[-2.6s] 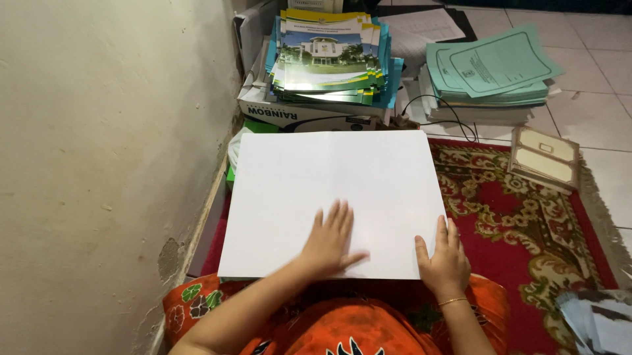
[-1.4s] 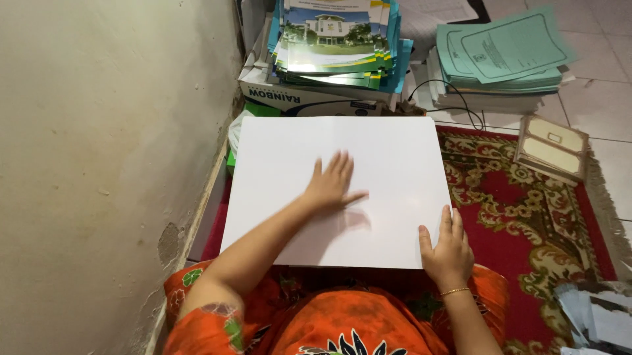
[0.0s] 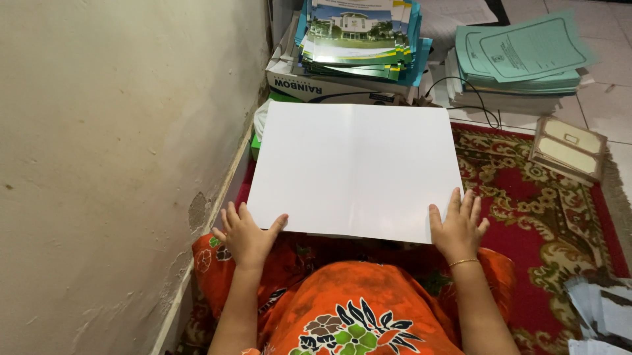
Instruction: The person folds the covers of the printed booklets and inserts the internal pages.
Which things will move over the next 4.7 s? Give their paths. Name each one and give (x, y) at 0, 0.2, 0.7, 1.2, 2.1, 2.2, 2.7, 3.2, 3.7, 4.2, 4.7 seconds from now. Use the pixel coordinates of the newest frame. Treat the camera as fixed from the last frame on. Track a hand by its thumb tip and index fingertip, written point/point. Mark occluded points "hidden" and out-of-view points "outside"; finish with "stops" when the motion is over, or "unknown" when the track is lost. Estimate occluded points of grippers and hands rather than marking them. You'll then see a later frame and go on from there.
printed booklet cover with building photo and white inside: (354, 170) (352, 169) (353, 168) (410, 146) (390, 175) (391, 175) (392, 189) (389, 187) (393, 186) stops
left hand: (288, 217)/(242, 205) (276, 214)/(238, 201) (280, 188)/(266, 172) (438, 239)/(438, 206) (378, 189)/(359, 161) (381, 185)/(359, 163) (391, 200)/(358, 164) stops
right hand: (431, 206)/(457, 192) (426, 206)/(453, 192) (427, 207)/(453, 193) (459, 205)/(455, 191) (421, 207)/(428, 185) (407, 211)/(422, 186) (402, 176)/(419, 159) (400, 189)/(418, 171) (397, 152)/(418, 135) (403, 205)/(423, 186) (397, 145)/(420, 127)

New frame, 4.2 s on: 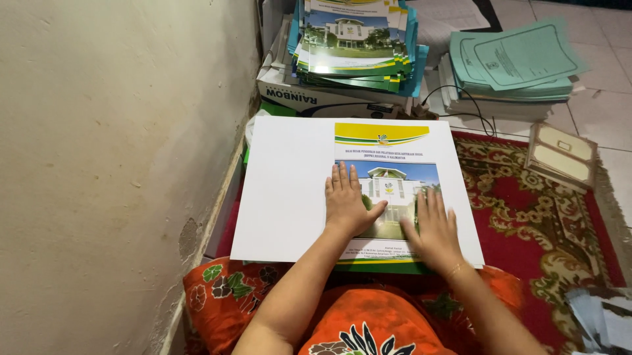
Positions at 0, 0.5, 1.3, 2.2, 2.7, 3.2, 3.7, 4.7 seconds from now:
right hand: (400, 213)/(418, 192) (391, 150)/(412, 131) (396, 199)/(418, 177) (398, 225)/(420, 200) (390, 135)/(413, 120) (399, 227)/(421, 199) (393, 231)/(415, 201) (392, 228)/(413, 199)

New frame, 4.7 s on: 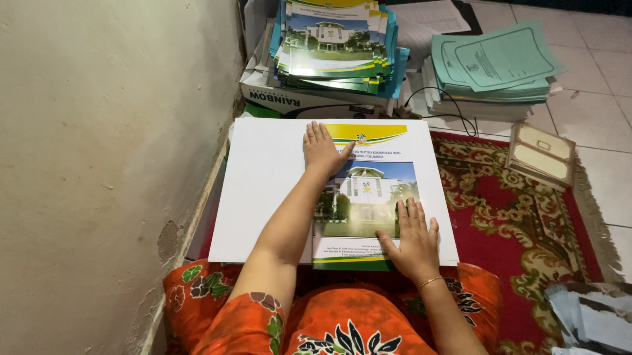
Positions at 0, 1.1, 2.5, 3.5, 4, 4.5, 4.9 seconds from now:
printed booklet cover with building photo and white inside: (365, 192) (363, 190) (363, 188) (364, 185) (367, 172) (364, 166) (364, 163)
left hand: (355, 143)/(321, 125) (355, 166)/(320, 145) (366, 215)/(336, 184) (369, 232)/(339, 197) (367, 219)/(371, 199) (364, 212)/(365, 190) (350, 193)/(326, 168)
right hand: (378, 230)/(399, 202) (377, 229)/(399, 200) (376, 227)/(397, 199) (377, 219)/(398, 193) (368, 212)/(373, 186) (366, 206)/(365, 181) (378, 195)/(386, 175)

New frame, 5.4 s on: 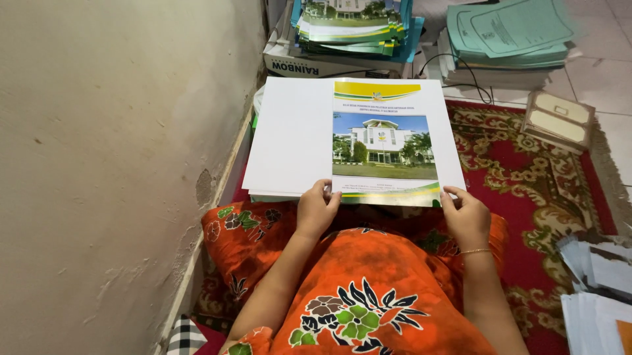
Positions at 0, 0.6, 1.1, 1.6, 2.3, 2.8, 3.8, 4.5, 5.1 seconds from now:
printed booklet cover with building photo and white inside: (381, 139) (377, 110) (358, 72) (347, 17) stops
left hand: (340, 193)/(332, 184) (324, 181)/(318, 165) (319, 125)/(312, 120) (344, 154)/(339, 137) (343, 163)/(337, 148) (337, 161)/(333, 144) (340, 159)/(336, 144) (340, 157)/(336, 141) (340, 157)/(335, 138)
right hand: (441, 196)/(443, 191) (437, 177)/(437, 166) (415, 119)/(412, 118) (371, 140)/(370, 129) (341, 121)/(347, 105) (349, 221)/(352, 191) (349, 176)/(353, 153) (349, 198)/(352, 174) (405, 208)/(425, 184)

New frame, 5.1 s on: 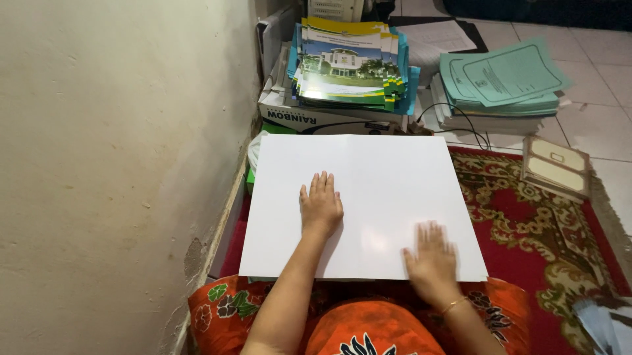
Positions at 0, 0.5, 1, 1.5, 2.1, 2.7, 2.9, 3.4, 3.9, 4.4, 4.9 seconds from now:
right hand: (404, 248)/(423, 222) (341, 161)/(346, 143) (351, 263)/(348, 236) (345, 169)/(349, 152) (347, 208)/(346, 186) (344, 202)/(348, 181) (358, 250)/(360, 224) (400, 248)/(416, 222) (339, 158)/(345, 139) (355, 263)/(347, 234) (341, 157)/(345, 139)

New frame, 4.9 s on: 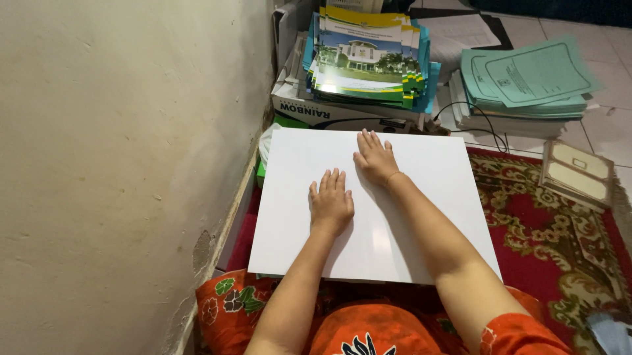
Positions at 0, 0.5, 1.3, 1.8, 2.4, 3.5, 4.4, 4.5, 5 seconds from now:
left hand: (349, 192)/(343, 174) (349, 192)/(344, 174) (347, 190)/(341, 172) (367, 211)/(361, 182) (385, 149)/(356, 131) (389, 231)/(376, 191) (396, 205)/(367, 174) (392, 254)/(373, 210) (299, 259)/(248, 241)
right hand: (353, 153)/(358, 135) (364, 262)/(361, 231) (355, 215)/(361, 190) (435, 227)/(458, 210) (433, 227)/(454, 211) stops

